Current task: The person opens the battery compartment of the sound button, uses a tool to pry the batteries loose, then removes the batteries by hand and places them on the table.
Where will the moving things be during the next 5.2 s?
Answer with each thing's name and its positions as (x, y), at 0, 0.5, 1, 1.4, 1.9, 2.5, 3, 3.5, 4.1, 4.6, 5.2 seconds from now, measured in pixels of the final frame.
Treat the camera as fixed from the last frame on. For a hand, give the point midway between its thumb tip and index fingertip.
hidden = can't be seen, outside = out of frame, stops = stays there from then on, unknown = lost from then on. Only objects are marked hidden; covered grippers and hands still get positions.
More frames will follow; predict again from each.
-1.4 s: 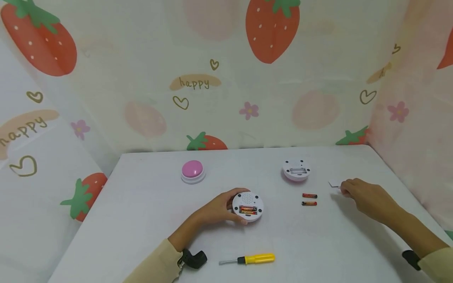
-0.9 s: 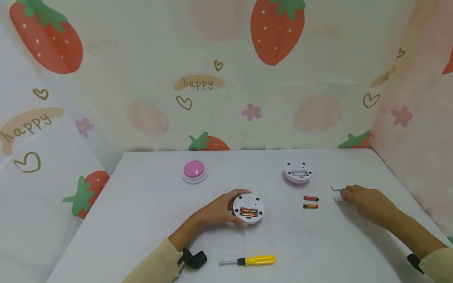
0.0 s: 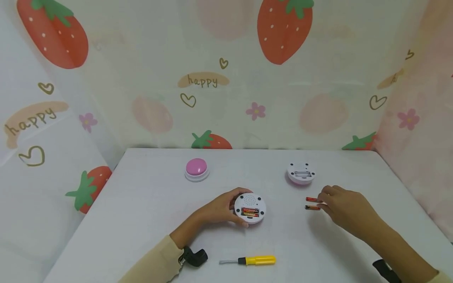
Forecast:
yellow-handled screwdriver: (248, 260) (248, 260) (248, 260) (249, 257) (262, 216) (274, 196) (274, 197) (274, 198) (275, 197) stops
right hand: (310, 201) (276, 232) (253, 249) (250, 250) (261, 216) (271, 195) (272, 195) (270, 198) (271, 195) stops

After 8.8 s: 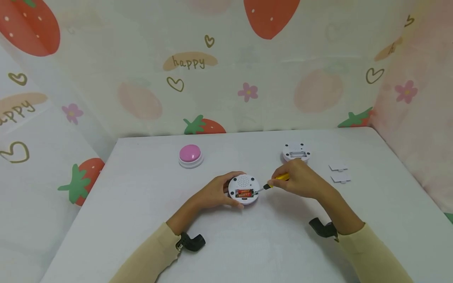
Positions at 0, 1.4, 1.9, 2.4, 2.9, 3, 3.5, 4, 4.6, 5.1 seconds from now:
yellow-handled screwdriver: (273, 183) (266, 219) (254, 231) (254, 235) stops
red and orange battery: (245, 191) (245, 191) (245, 191) (245, 191) (245, 191) (245, 191) (245, 191) (245, 191) (246, 190) (263, 188)
right hand: (264, 182) (263, 217) (252, 229) (251, 231) (250, 224) (249, 217) (251, 189) (248, 189) (248, 188) (266, 188)

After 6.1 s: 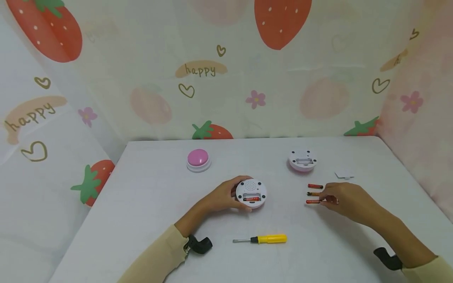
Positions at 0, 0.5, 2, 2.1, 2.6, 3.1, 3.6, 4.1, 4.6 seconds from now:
red and orange battery: (252, 200) (252, 200) (252, 200) (252, 200) (252, 200) (251, 199) (251, 200) (260, 198) (282, 202)
right hand: (311, 201) (315, 200) (285, 189) (280, 189) (256, 196) (250, 197) (252, 197) (261, 197) (282, 201)

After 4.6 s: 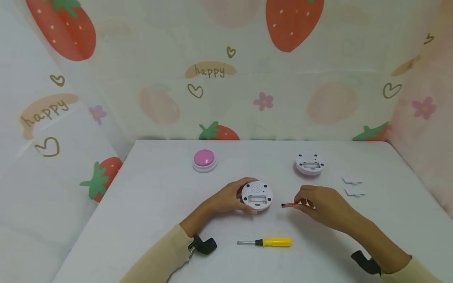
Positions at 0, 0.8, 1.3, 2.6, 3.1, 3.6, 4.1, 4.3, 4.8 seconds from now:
pink and white sound button: (257, 196) (257, 196) (257, 195) (257, 195) (257, 194) (258, 192) (261, 174) (264, 170) (266, 165)
red and orange battery: (289, 205) (323, 216) (327, 216) (334, 217) stops
left hand: (252, 191) (253, 192) (253, 192) (253, 191) (253, 190) (252, 188) (254, 172) (257, 168) (258, 163)
right hand: (289, 204) (320, 213) (324, 214) (300, 201) (268, 190) (260, 190) (261, 174) (263, 170) (264, 166)

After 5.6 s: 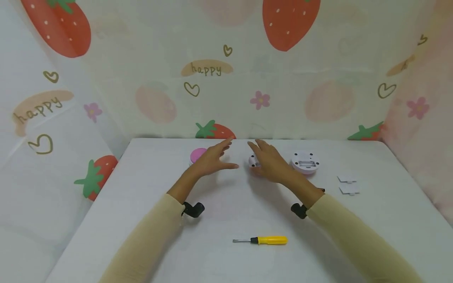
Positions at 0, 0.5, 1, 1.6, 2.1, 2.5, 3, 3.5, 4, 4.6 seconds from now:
pink and white sound button: (197, 155) (197, 155) (200, 158) (202, 160) (213, 169) (227, 178) (234, 190) (243, 196) (250, 197) (252, 198)
left hand: (232, 151) (199, 155) (201, 157) (202, 156) (209, 162) (219, 168) (228, 178) (234, 182) (234, 180) (245, 192)
right hand: (245, 155) (214, 158) (205, 165) (209, 163) (216, 169) (229, 172) (236, 181) (244, 186) (252, 186) (253, 188)

